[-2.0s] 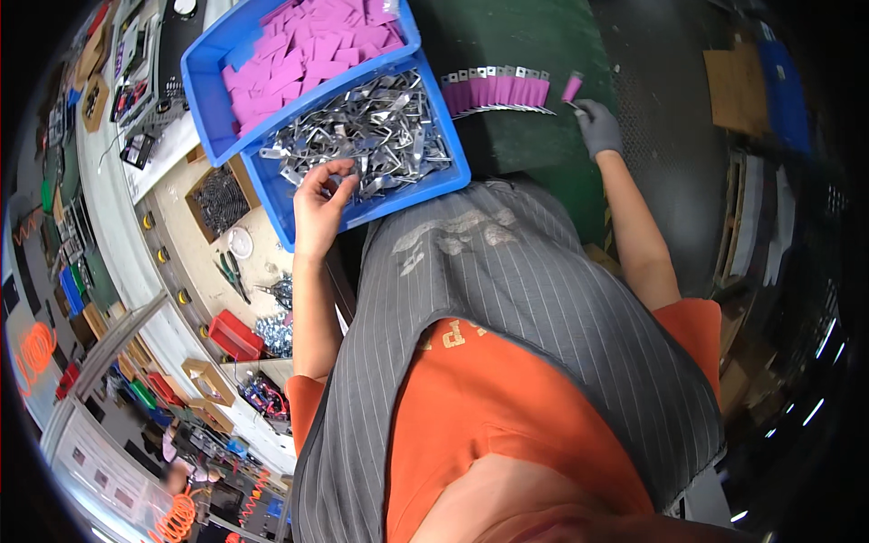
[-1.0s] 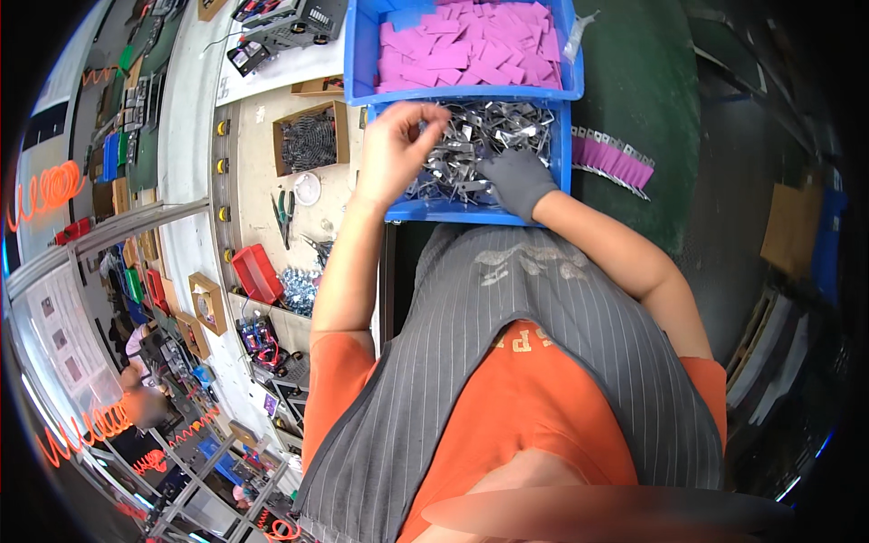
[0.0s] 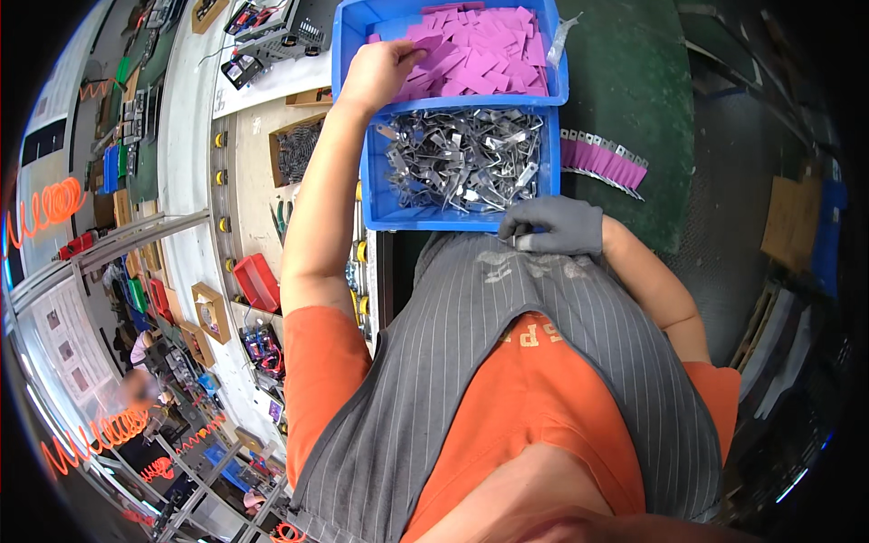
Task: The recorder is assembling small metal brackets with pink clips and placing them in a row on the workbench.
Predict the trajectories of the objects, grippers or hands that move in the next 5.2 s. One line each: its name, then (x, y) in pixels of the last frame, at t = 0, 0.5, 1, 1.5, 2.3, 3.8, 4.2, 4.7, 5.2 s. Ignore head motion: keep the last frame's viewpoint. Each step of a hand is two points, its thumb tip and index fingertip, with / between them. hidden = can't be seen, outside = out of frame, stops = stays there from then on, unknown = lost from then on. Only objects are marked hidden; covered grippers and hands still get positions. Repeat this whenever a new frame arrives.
bent metal bracket: (521, 240) (544, 158) (537, 194) (535, 211) (555, 172) (642, 184) (642, 184) hidden hidden
pink sleeve clip: (426, 46) (475, 128) (504, 173) (512, 205) (553, 168) (642, 182) (642, 182) hidden hidden
bent metal bracket: hidden hidden hidden hidden hidden (518, 198) (542, 198) (541, 180) (542, 203)
pink sleeve clip: hidden hidden hidden hidden hidden hidden (422, 65) (486, 150) (497, 196)
left hand: (425, 59)/(420, 54) (471, 133)/(459, 129) (502, 180)/(504, 161) (509, 216)/(533, 161) (531, 169)/(550, 166) (446, 56)/(430, 51) (428, 70)/(424, 73) (488, 157)/(484, 147) (510, 214)/(520, 196)
right hand: (525, 242)/(510, 229) (588, 207)/(569, 185) (583, 224)/(565, 218) (565, 213)/(548, 200) (572, 212)/(568, 192) (532, 208)/(530, 188) (557, 204)/(546, 193) (599, 205)/(581, 185) (586, 190)/(570, 171)

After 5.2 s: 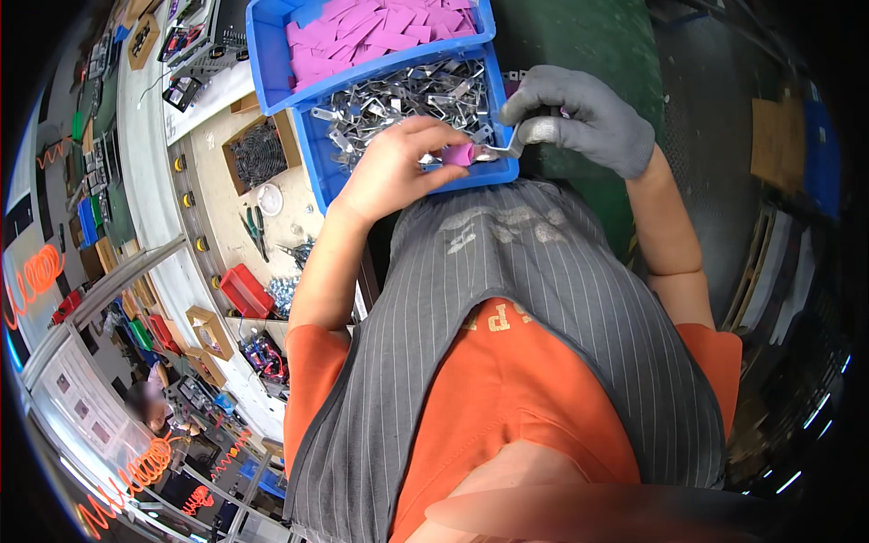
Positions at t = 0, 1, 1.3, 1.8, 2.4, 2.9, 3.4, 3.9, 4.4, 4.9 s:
bent metal bracket: (492, 151) (598, 120) (615, 116) (615, 116) (615, 116) (615, 116) (615, 116) (615, 116) hidden hidden
pink sleeve clip: (458, 155) (580, 121) (615, 115) (615, 115) (615, 115) (615, 115) (615, 115) (615, 115) hidden hidden
bent metal bracket: hidden hidden hidden hidden (453, 85) (477, 138) (505, 137) (633, 120) (627, 117) (615, 111)
pink sleeve clip: hidden hidden hidden hidden (376, 51) (437, 123) (481, 142) (632, 119) (628, 116) (619, 112)
left hand: (463, 170)/(469, 149) (426, 138)/(427, 120) (384, 112)/(384, 102) (372, 21)/(358, 19) (378, 65)/(372, 60) (436, 131)/(438, 107) (484, 156)/(492, 138) (348, 79)/(350, 62) (363, 107)/(365, 89) (366, 88)/(361, 81)
right hand: (536, 127)/(514, 109) (629, 133)/(632, 120) (474, 129)/(456, 119) (468, 142)/(465, 130) (535, 115)/(508, 106) (565, 138)/(533, 138) (525, 134)/(505, 118) (641, 142)/(642, 135) (578, 107)/(572, 87) (481, 119)/(474, 114)

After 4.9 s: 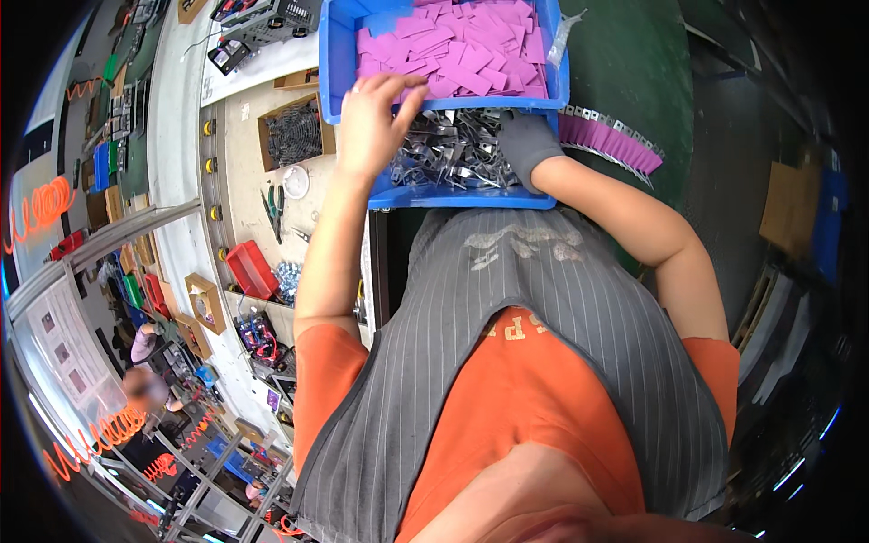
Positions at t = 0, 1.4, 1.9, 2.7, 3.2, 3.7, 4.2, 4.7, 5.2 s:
bent metal bracket: hidden (543, 138) (560, 192) (654, 170) (656, 164) (656, 164) (656, 164) (656, 164) hidden
pink sleeve clip: hidden (474, 142) (516, 173) (653, 169) (656, 164) (656, 164) (656, 164) (656, 164) hidden
bent metal bracket: hidden hidden hidden hidden hidden hidden (513, 145) (524, 140) (522, 169)
pink sleeve clip: hidden hidden hidden hidden hidden hidden hidden (428, 86) (482, 146)
left hand: (427, 91)/(422, 83) (472, 155)/(465, 145) (499, 177)/(507, 152) (444, 133)/(450, 120) (418, 132)/(419, 124) (414, 55)/(413, 48) (431, 36)/(424, 31) (437, 86)/(429, 82) (483, 154)/(477, 136)
right hand: (521, 142)/(515, 136) (590, 176)/(566, 161) (608, 203)/(586, 198) (658, 195)/(660, 189) (552, 169)/(540, 152) (504, 163)/(499, 157) (526, 153)/(506, 141) (579, 171)/(562, 164) (595, 204)/(576, 197)

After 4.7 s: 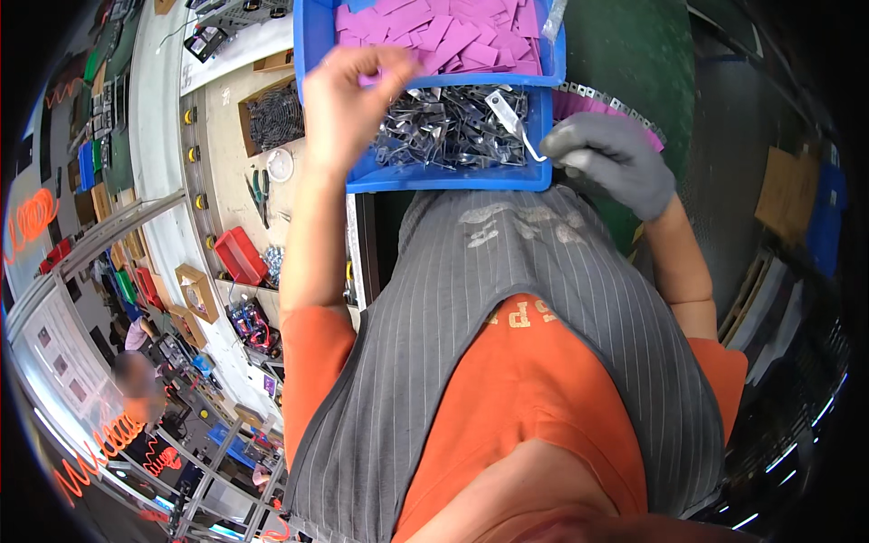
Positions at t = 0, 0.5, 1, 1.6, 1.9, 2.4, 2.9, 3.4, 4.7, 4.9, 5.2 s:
bent metal bracket: (512, 121) (510, 155) (523, 170) (654, 152) (654, 152) (654, 152) (654, 152) hidden hidden hidden hidden
pink sleeve clip: (405, 68) (466, 131) (500, 168) (656, 151) (656, 151) (656, 151) (656, 151) hidden hidden hidden hidden
bent metal bracket: hidden hidden hidden hidden hidden hidden (543, 144) (550, 165) (655, 151) (662, 150) (662, 150)
pink sleeve clip: hidden hidden hidden hidden hidden hidden hidden (477, 125) (644, 144) (664, 149) (664, 149)
left hand: (415, 67)/(407, 62) (467, 139)/(460, 120) (499, 178)/(508, 153) (441, 158)/(443, 147) (435, 150)/(433, 143) (413, 54)/(412, 45) (430, 22)/(421, 15) (488, 141)/(484, 118) (450, 152)/(453, 141) (426, 140)/(427, 131) (398, 80)/(398, 70)
right hand: (572, 156)/(553, 149) (590, 198)/(569, 191) (555, 168)/(540, 148) (659, 174)/(662, 166) (636, 147)/(640, 130) (508, 141)/(494, 134) (555, 143)/(537, 118) (616, 187)/(600, 160) (648, 147)/(655, 132) (515, 164)/(502, 143) (507, 132)/(509, 128)

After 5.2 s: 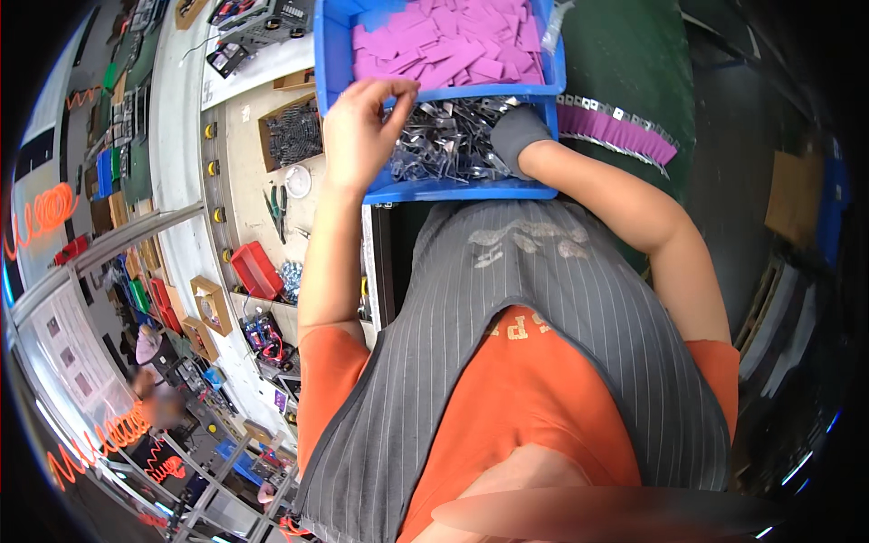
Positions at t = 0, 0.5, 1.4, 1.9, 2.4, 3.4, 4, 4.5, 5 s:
bent metal bracket: hidden (525, 156) (511, 215) (535, 165) (545, 185) (671, 153) stops
pink sleeve clip: hidden hidden (401, 77) (490, 139) (526, 187) (671, 152) stops
bent metal bracket: hidden hidden hidden hidden hidden hidden hidden (522, 183) (544, 172)
pink sleeve clip: hidden hidden hidden hidden hidden (425, 70) (431, 151) (483, 162) (539, 164)
left hand: (413, 94)/(413, 84) (420, 44)/(408, 42) (405, 89)/(400, 89) (482, 146)/(476, 134) (523, 200)/(534, 176) (425, 74)/(420, 67) (438, 161)/(433, 150) (483, 172)/(487, 150) (515, 167)/(521, 149)
right hand: (517, 147)/(518, 143) (540, 151)/(525, 140) (529, 222)/(518, 211) (609, 187)/(583, 170) (562, 184)/(545, 170) (607, 150)/(599, 131) (518, 154)/(500, 146) (587, 218)/(555, 214) (574, 189)/(563, 170)

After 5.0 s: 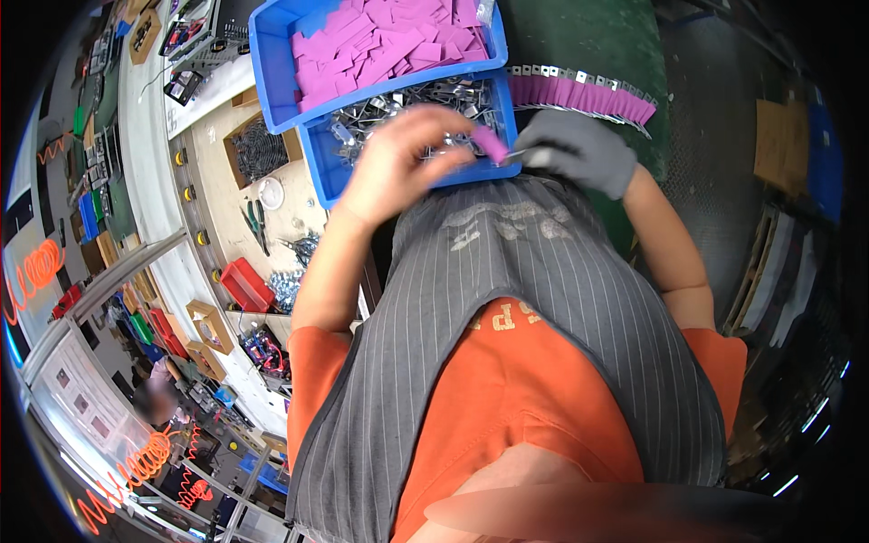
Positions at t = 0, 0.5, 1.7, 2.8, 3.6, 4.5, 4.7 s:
bent metal bracket: (497, 152) (655, 122) (651, 114) (651, 114) hidden hidden hidden
pink sleeve clip: (490, 144) (655, 119) (652, 113) (652, 113) hidden hidden hidden
bent metal bracket: hidden hidden (459, 133) (509, 179) (641, 115) (648, 115) (648, 115)
pink sleeve clip: hidden hidden (373, 127) (492, 181) (642, 112) (650, 113) (650, 113)
left hand: (468, 150)/(471, 131) (417, 57)/(419, 46) (386, 133)/(387, 118) (487, 185)/(493, 173) (485, 176)/(493, 152) (340, 75)/(335, 66) (358, 51)/(349, 36)
right hand: (537, 164)/(525, 145) (659, 143)/(658, 134) (468, 135)/(459, 123) (528, 178)/(522, 159) (651, 137)/(651, 130) (459, 114)/(459, 108) (460, 120)/(463, 119)

